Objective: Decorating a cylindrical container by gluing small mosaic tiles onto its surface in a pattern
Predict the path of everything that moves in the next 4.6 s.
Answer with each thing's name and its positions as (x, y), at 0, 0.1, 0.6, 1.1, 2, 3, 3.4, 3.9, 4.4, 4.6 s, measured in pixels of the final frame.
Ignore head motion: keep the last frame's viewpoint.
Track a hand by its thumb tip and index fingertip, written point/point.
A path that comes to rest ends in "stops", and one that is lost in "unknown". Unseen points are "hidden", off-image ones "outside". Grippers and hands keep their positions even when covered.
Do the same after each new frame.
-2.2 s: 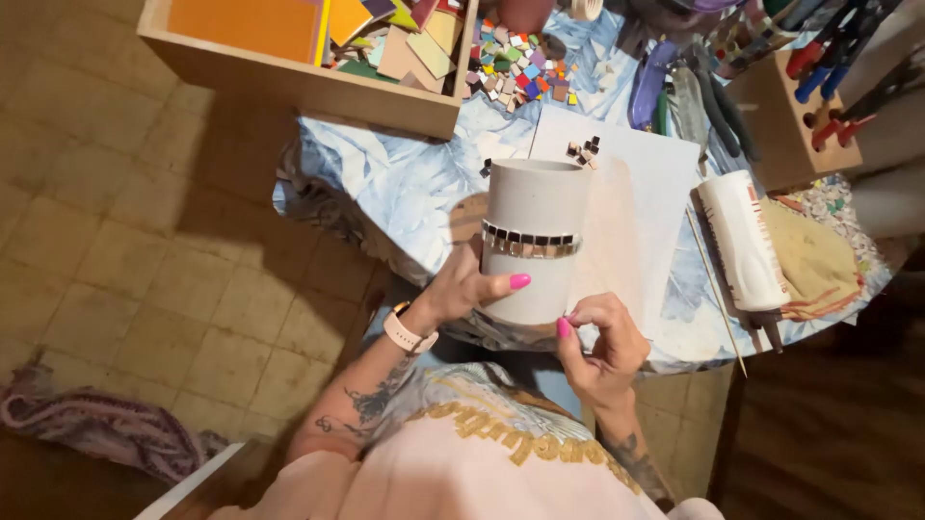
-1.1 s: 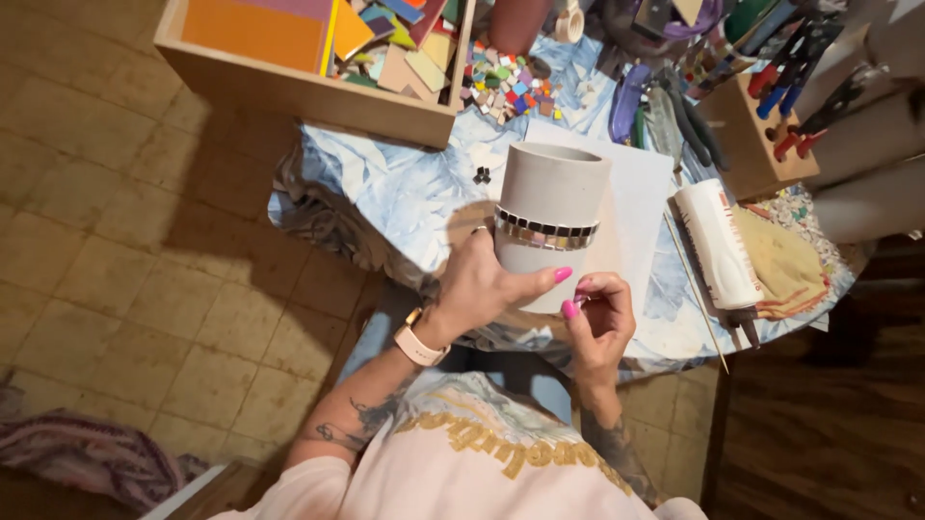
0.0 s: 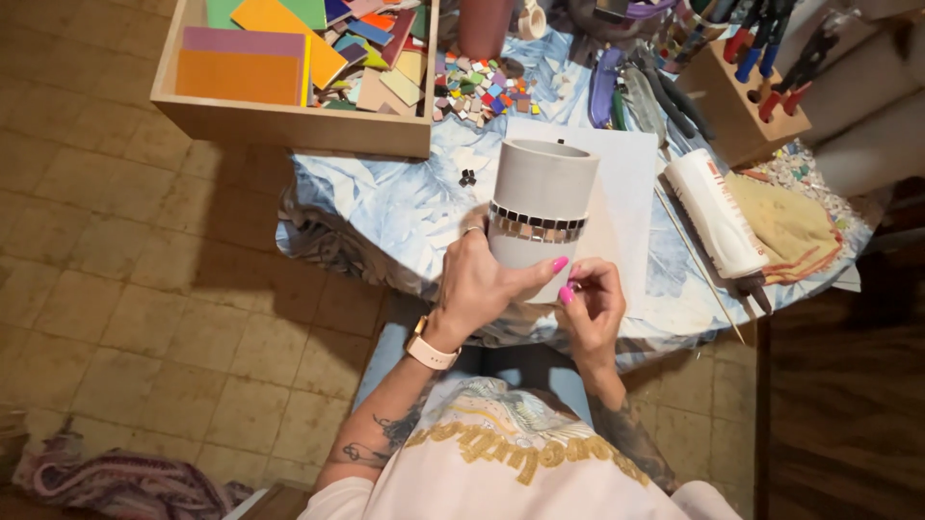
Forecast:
gray cylindrical container: (539, 221) (545, 223) (552, 238) (548, 246) (535, 231) stops
small black mosaic tile: (574, 286) (574, 293) (582, 327) (610, 318) (565, 234) (556, 231) stops
left hand: (565, 262)/(493, 214) (562, 271)/(504, 217) (561, 273)/(544, 235) (552, 278)/(540, 248) (549, 256)/(526, 242) (541, 262)/(519, 249) (542, 261)/(522, 248) (538, 255)/(529, 243) stops
right hand: (565, 288)/(578, 278) (564, 294)/(581, 284) (568, 330)/(590, 317) (596, 322)/(622, 306) (561, 235)/(574, 226) (551, 235)/(564, 228) stops

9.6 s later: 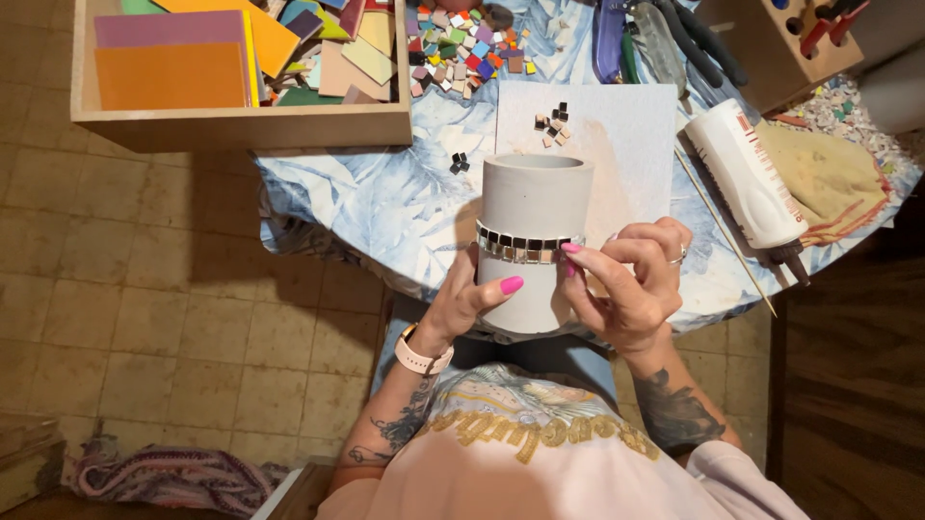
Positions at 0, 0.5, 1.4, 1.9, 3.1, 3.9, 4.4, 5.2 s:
gray cylindrical container: (530, 244) (526, 246) (534, 240) (534, 273) (498, 232) (504, 233) stops
small black mosaic tile: (564, 244) (559, 244) (535, 235) (543, 284) (506, 234) (512, 234) stops
small black mosaic tile: hidden hidden hidden (453, 161) (546, 229) (530, 232) (527, 233) (524, 237)
left hand: (539, 283)/(540, 233) (514, 286)/(530, 221) (540, 310)/(547, 246) (547, 348)/(527, 277) (509, 293)/(512, 255) (533, 289)/(500, 242) (537, 291)/(500, 247) (530, 299)/(500, 250)
right hand: (568, 252)/(567, 252) (539, 351)/(619, 199) (551, 357)/(561, 190) (460, 163)/(447, 149) (554, 227)/(551, 218) (538, 232)/(540, 224) (536, 238)/(538, 230) (536, 241)/(536, 237)

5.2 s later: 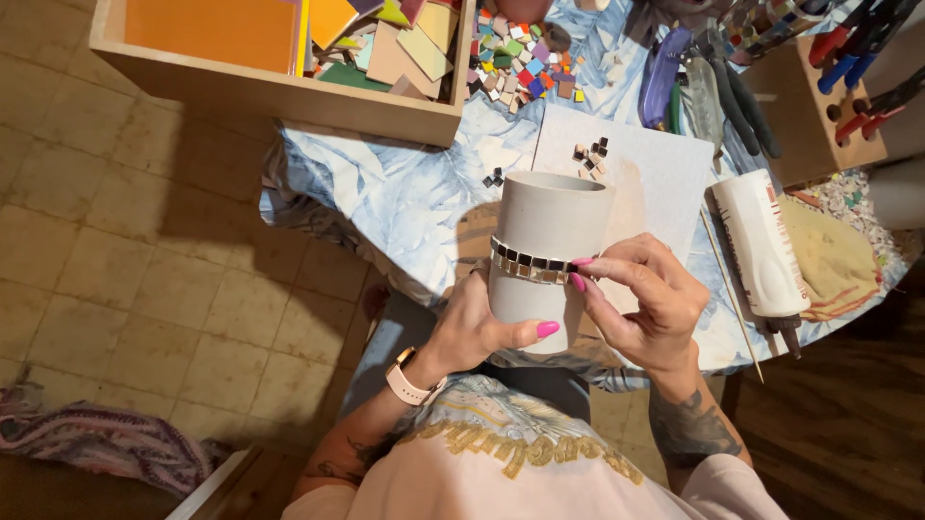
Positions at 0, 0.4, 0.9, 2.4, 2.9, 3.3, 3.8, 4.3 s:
right hand: (582, 273)/(584, 270) (579, 272)/(582, 269) (578, 272)/(583, 269) (587, 275)/(586, 270) (580, 282)/(584, 279) (572, 283)/(578, 277) (575, 284)/(576, 275) (591, 278)/(602, 258)

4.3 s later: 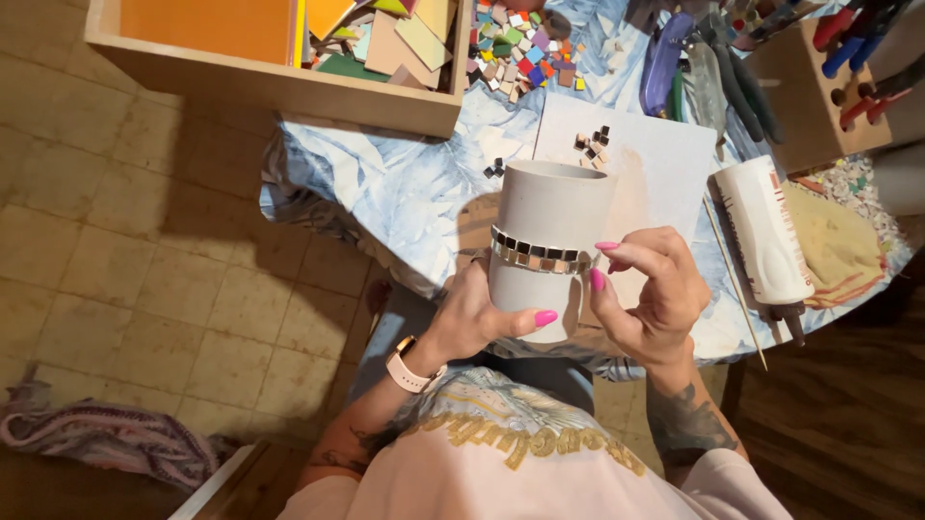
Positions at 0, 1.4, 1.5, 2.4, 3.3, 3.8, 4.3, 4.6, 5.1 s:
gray cylindrical container: (546, 251) (578, 282) stops
white glue bottle: (763, 237) (907, 319) (894, 347) (837, 387) (849, 386) (855, 386) (853, 377) (854, 375) (915, 286)
small black mosaic tile: (554, 254) (564, 270) (570, 275) (584, 281) (582, 284) (576, 281) (571, 283) stops
small black mosaic tile: (571, 256) (583, 274) (588, 277) (602, 284) (601, 287) (594, 285) (588, 287) stops
left hand: (587, 316)/(543, 254) (565, 344)/(581, 289) (571, 347)/(587, 294) (575, 350)/(580, 313) (577, 354)/(588, 307) (575, 356)/(578, 313) (569, 354)/(583, 298) (571, 354)/(587, 303) (571, 351)/(581, 297)
right hand: (593, 267)/(605, 247) (906, 346)/outside (868, 378)/outside (742, 378)/(879, 351) (766, 373)/outside (769, 389)/(868, 343) (770, 385)/(865, 323) (770, 361)/(914, 373) (920, 287)/outside

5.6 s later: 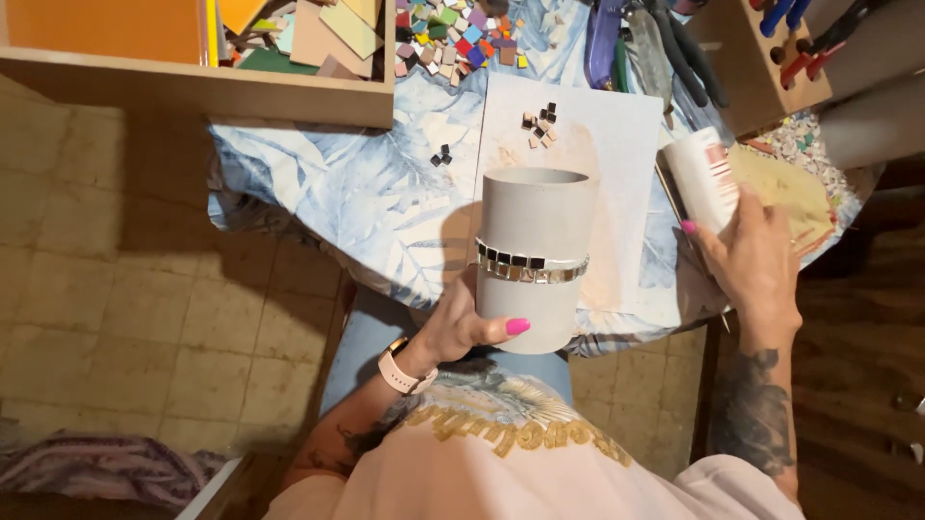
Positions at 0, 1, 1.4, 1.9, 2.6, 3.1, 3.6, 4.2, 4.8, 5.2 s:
small black mosaic tile: hidden (434, 157) (554, 106) (611, 269) (559, 270) stops
left hand: (522, 326)/(539, 273) (545, 331)/(527, 271) (524, 328)/(535, 272) (526, 327)/(540, 277) (539, 327)/(535, 268) stops
right hand: (688, 225)/(740, 192) (425, 162)/(434, 150) (552, 94)/(572, 90) (608, 274)/(620, 266) (558, 279)/(575, 261) (560, 272)/(568, 265) (559, 272)/(568, 268) (574, 292)/(574, 286) (569, 278)/(568, 276) (562, 273)/(573, 265)

